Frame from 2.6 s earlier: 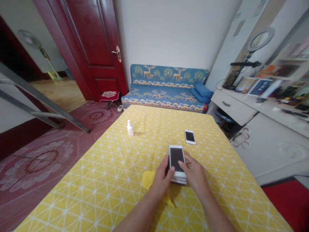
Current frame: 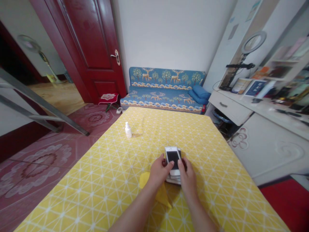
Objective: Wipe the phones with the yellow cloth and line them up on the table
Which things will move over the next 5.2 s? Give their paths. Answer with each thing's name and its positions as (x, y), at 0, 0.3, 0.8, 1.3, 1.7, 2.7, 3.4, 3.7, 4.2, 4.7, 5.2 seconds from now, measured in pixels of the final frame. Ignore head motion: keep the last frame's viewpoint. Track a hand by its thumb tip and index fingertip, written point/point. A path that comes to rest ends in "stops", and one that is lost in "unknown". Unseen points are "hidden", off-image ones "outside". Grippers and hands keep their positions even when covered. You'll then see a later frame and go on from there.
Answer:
small white smartphone: (173, 160) (174, 161) (178, 161) (178, 159) (171, 160) (103, 148) (104, 146) (104, 145) (105, 144) stops
large white smartphone: hidden hidden (170, 159) (170, 157) (170, 164) (103, 152) (106, 149) (106, 149) (108, 148) stops
stack of smartphones: (174, 169) (174, 170) (175, 169) (174, 168) (170, 168) (104, 155) (106, 153) (107, 153) stops
right hand: (180, 161)/(182, 157) (181, 162)/(183, 157) (184, 162)/(184, 157) (183, 163)/(183, 156) (190, 163)/(184, 155) (174, 163)/(173, 160) (172, 164)/(171, 162) stops

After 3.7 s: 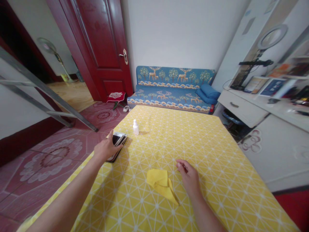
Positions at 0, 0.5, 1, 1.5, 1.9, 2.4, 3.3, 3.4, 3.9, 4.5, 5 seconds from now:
small white smartphone: (114, 140) (115, 140) (117, 140) (117, 139) (116, 139) (119, 141) (116, 144) (116, 144) (115, 141) (162, 161) (171, 169)
yellow cloth: (161, 183) (161, 183) (161, 183) (161, 183) (161, 183) (161, 183) (159, 181) (158, 181) (161, 186) (182, 165) (174, 159)
left hand: (123, 143)/(112, 130) (124, 142)/(114, 129) (122, 147)/(118, 130) (123, 147)/(115, 130) (122, 146)/(114, 131) (124, 150)/(119, 132) (119, 147)/(111, 136) (119, 147)/(111, 139) (118, 147)/(112, 145) (161, 159)/(162, 157) (167, 166)/(172, 159)
right hand: (179, 163)/(177, 161) (179, 164)/(176, 161) (179, 164)/(177, 161) (179, 164)/(176, 162) (178, 164)/(176, 162) (178, 164)/(176, 161) (161, 187)/(159, 171) (161, 186)/(159, 172) (164, 184)/(164, 180) (186, 161)/(188, 159) (177, 166)/(172, 159)

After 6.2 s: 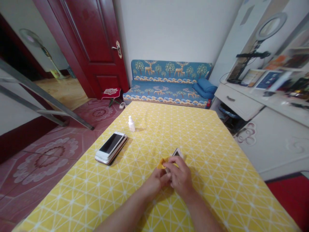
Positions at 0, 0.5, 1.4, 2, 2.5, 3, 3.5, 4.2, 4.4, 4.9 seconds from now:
small white smartphone: (175, 159) (174, 162) (165, 169) (154, 157) (151, 161) (162, 170) (155, 162) (148, 156) (144, 153) (171, 155)
yellow cloth: (163, 164) (186, 160) (175, 158) (156, 169) (163, 168) (155, 162) (158, 177) (164, 185) (158, 200) (151, 207)
left hand: (173, 172)/(176, 173) (169, 168)/(173, 161) (165, 162)/(168, 167) (158, 161)/(158, 158) (151, 152)/(159, 149) (160, 158)/(172, 162) (150, 151)/(163, 151) (149, 151)/(146, 148) (144, 150)/(142, 146) (167, 162)/(162, 148)
right hand: (171, 167)/(163, 164) (191, 155)/(187, 151) (177, 163)/(173, 160) (158, 177)/(152, 179) (168, 174)/(164, 176) (162, 166)/(157, 162) (166, 176)/(159, 178) (162, 170)/(162, 170) (159, 172)/(158, 178) (175, 157)/(174, 149)

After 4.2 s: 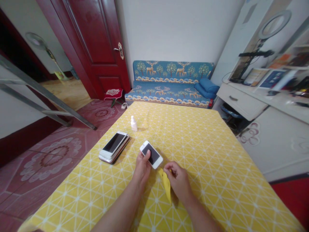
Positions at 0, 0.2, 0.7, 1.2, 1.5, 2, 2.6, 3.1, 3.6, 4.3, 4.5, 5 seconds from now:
small white smartphone: (151, 155) (147, 152) (173, 154) (191, 135) (191, 131) stops
large white smartphone: (113, 144) (113, 144) (113, 144) (113, 144) (113, 144) (113, 144) (113, 143) (115, 143) (154, 152) (167, 160) (165, 156) (174, 162)
yellow cloth: (166, 184) (160, 198) (154, 205) (154, 205) (154, 205) (154, 205) (152, 201) (152, 200) (178, 159) (191, 158) (165, 163) (165, 173)
left hand: (151, 150)/(148, 147) (147, 149)/(145, 145) (169, 161)/(164, 147) (170, 160)/(170, 153) (170, 160)/(171, 155) (162, 155)/(162, 150) (127, 144)/(120, 136) (120, 145)/(108, 134) (156, 149)/(157, 149) (162, 154)/(173, 157) (160, 156)/(167, 154) (170, 163)/(178, 165)
right hand: (164, 170)/(164, 169) (161, 171)/(161, 177) (178, 157)/(176, 149) (187, 138)/(192, 133) (187, 134)/(191, 129) (169, 156)/(165, 154) (159, 188)/(153, 187) (161, 186)/(155, 186) (184, 156)/(186, 154) (193, 158)/(189, 151) (161, 180)/(155, 165) (165, 168)/(163, 151)

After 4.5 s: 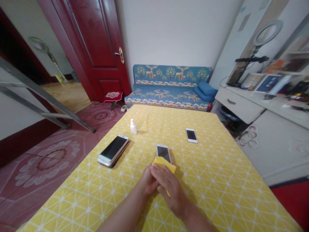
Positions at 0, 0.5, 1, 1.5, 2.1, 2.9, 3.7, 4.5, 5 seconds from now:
large white smartphone: (164, 160) (173, 166) (170, 162) (170, 162) (170, 161) (175, 176) (172, 168) (161, 155) (172, 172)
yellow cloth: (165, 166) (164, 177) (163, 172) (165, 171) (165, 171) (179, 158) (181, 161) (168, 171) (187, 161)
left hand: (160, 160)/(167, 158) (170, 167)/(178, 169) (168, 168)/(172, 170) (166, 165)/(170, 168) (163, 161)/(170, 160) (170, 170)/(178, 168) (166, 161)/(173, 157) (157, 156)/(161, 157) (169, 166)/(175, 160)
right hand: (160, 184)/(154, 169) (165, 171)/(163, 155) (162, 180)/(163, 173) (169, 169)/(168, 171) (164, 174)/(164, 176) (180, 161)/(176, 157) (183, 160)/(182, 159) (173, 172)/(171, 169) (189, 164)/(189, 160)

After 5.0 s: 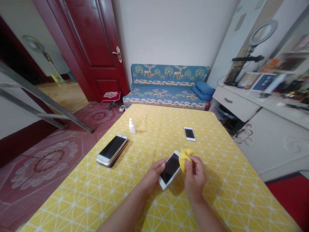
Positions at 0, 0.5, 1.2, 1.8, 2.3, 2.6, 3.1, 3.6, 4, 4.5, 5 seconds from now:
large white smartphone: (170, 169) (169, 171) (167, 174) (146, 155) (165, 154) (195, 136) (199, 134) stops
yellow cloth: (185, 159) (178, 159) (176, 154) (152, 182) (162, 193) (162, 193) (162, 193) (162, 194) (161, 173) stops
right hand: (188, 162)/(187, 158) (180, 162)/(180, 156) (176, 161)/(172, 154) (155, 185)/(155, 185) (168, 164)/(167, 161) (197, 144)/(196, 146) (205, 139)/(205, 140) (160, 178)/(163, 173) (161, 170)/(157, 168) stops

